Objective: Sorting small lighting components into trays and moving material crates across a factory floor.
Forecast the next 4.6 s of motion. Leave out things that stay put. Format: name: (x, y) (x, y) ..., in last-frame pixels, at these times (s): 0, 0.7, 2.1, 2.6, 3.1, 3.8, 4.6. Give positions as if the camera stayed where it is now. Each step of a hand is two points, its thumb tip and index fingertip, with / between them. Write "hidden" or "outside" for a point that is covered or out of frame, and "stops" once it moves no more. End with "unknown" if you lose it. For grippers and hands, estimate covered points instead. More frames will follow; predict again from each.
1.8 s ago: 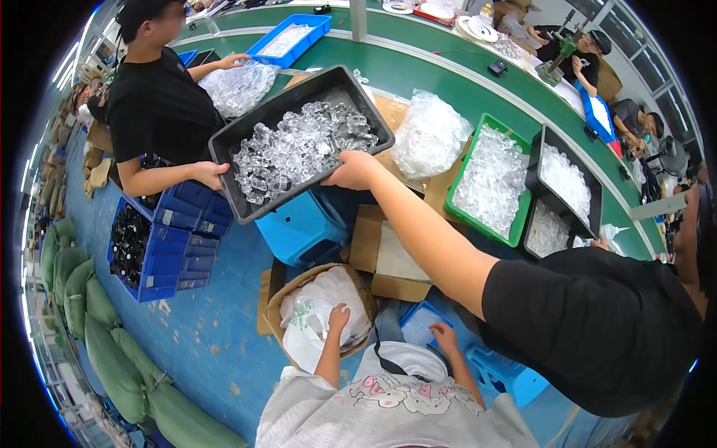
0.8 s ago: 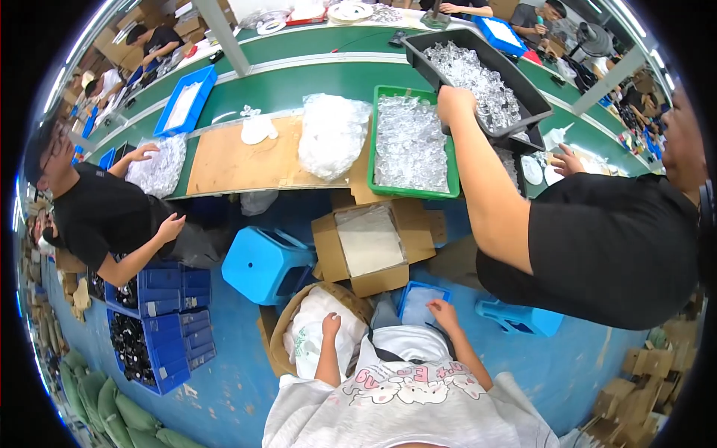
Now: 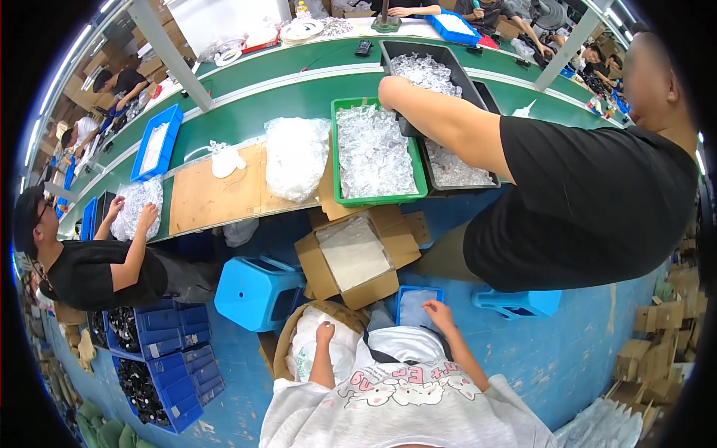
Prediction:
right hand: (426, 308)/(425, 306) (428, 307)/(427, 305) (430, 311)/(429, 310) (430, 310)/(429, 309) (431, 308)/(429, 307) (438, 317)/(436, 316) (437, 316)/(436, 315)

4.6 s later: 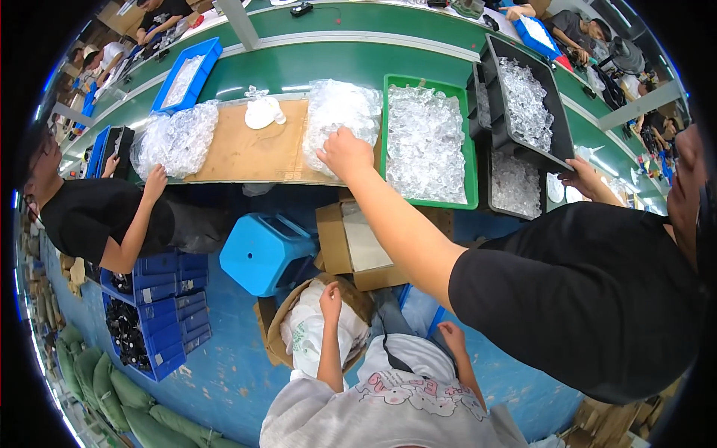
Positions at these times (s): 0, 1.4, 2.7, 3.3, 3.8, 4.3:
left hand: (336, 288)/(337, 283) (317, 213)/(318, 205) (323, 229)/(325, 223) (333, 247)/(335, 242) (336, 246)/(337, 240) unknown

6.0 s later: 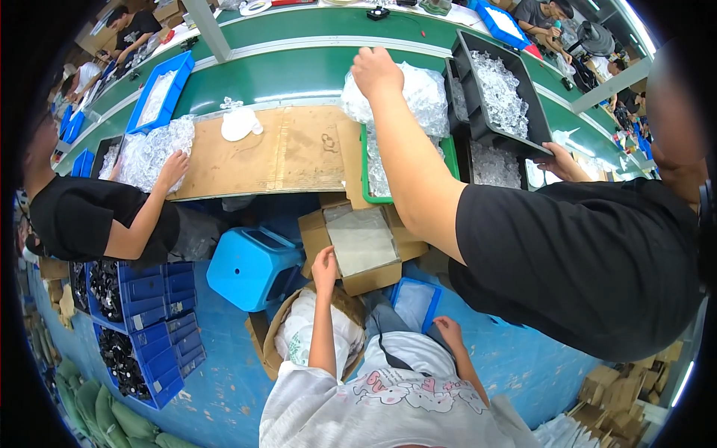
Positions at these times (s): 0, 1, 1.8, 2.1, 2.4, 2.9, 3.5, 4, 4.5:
right hand: (438, 322)/(436, 321) (441, 322)/(439, 320) (468, 375)/(467, 375) (477, 358)/(475, 357) (473, 357)/(471, 356) (472, 350)/(470, 351) (478, 354)/(475, 353) (477, 337)/(476, 337) (477, 334)/(475, 335)

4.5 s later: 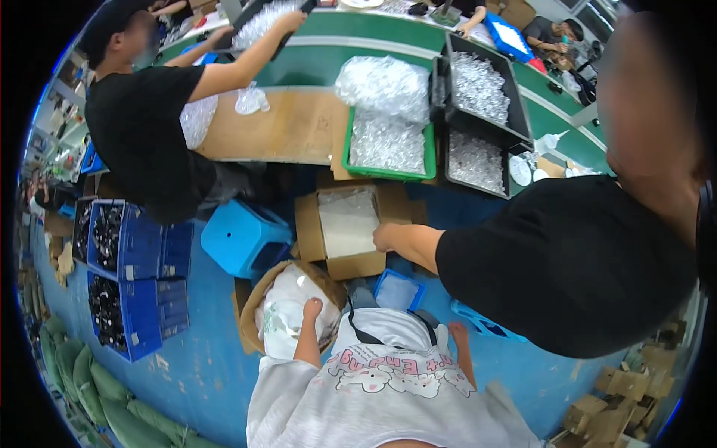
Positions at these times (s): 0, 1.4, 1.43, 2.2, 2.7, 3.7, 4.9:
blue plastic tray lined with white paper: (398, 295) (398, 295) (398, 295) (398, 295) (398, 295) (388, 319) (364, 422)
left hand: (318, 301)/(319, 302) (349, 285)/(349, 284) (351, 286)/(351, 285) (355, 317)/(356, 313) (361, 399)/(359, 394) (379, 357)/(370, 364) outside/(388, 447)
right hand: (449, 324)/(448, 325) (451, 370)/(448, 369) (453, 370)/(450, 369) (475, 358)/(473, 357) (475, 339)/(473, 338) (409, 327)/(413, 324) (396, 420)/(392, 417)

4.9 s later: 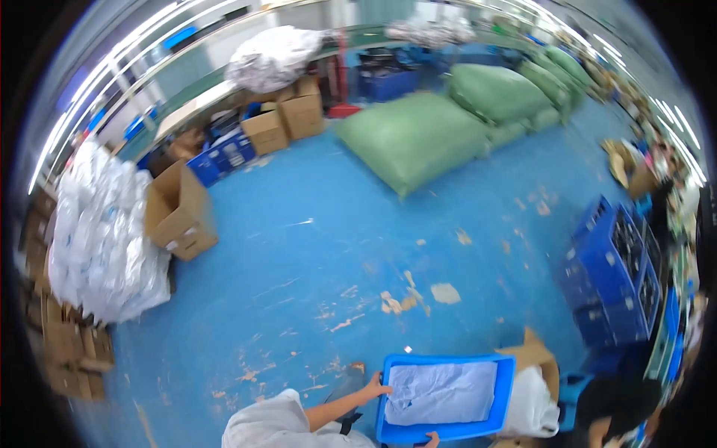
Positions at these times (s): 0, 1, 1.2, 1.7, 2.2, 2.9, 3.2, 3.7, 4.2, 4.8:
blue plastic tray lined with white paper: (444, 395) (299, 182) (279, 163) (232, 131) (206, 137) (205, 136) (206, 137) hidden hidden hidden
left hand: (392, 390)/(384, 373) (269, 198)/(262, 210) (249, 174)/(246, 186) (211, 139)/(204, 152) (197, 145)/(196, 157) (204, 144)/(208, 158) (205, 151)/(206, 163) (282, 172)/(287, 177) (319, 208)/(327, 210) (496, 382)/(499, 381)
right hand: (427, 433)/(428, 428) (317, 187)/(316, 193) (292, 163)/(293, 171) (244, 129)/(245, 136) (220, 129)/(222, 134) (217, 128)/(221, 130) (222, 129)/(225, 128) (207, 186)/(205, 187) (208, 288)/(208, 292) (272, 366)/(272, 367)

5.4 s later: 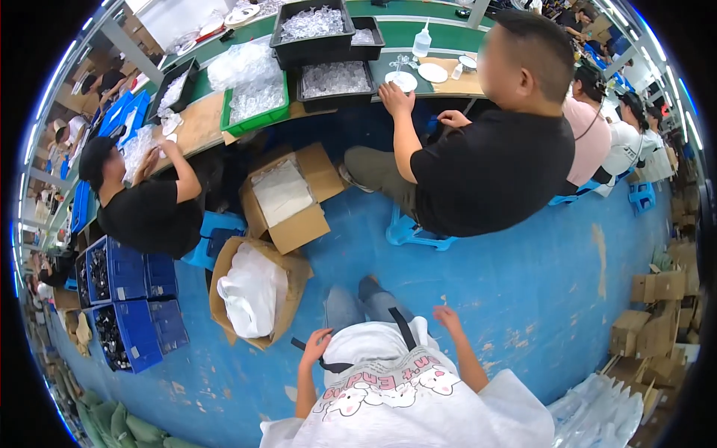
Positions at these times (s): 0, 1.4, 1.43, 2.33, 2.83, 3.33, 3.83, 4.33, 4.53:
left hand: (327, 337)/(328, 331) (286, 220)/(287, 223) (286, 219)/(287, 223) (291, 211)/(292, 213) (290, 199)/(291, 203) (293, 195)/(294, 196) (313, 32)/(321, 25) outside outside
right hand: (441, 314)/(438, 313) (414, 251)/(412, 251) (414, 249)/(412, 249) (416, 248)/(414, 250) (408, 248)/(406, 248) (410, 251)/(407, 250) (412, 251)/(411, 250) (413, 250)/(411, 249) (411, 246)/(409, 245)

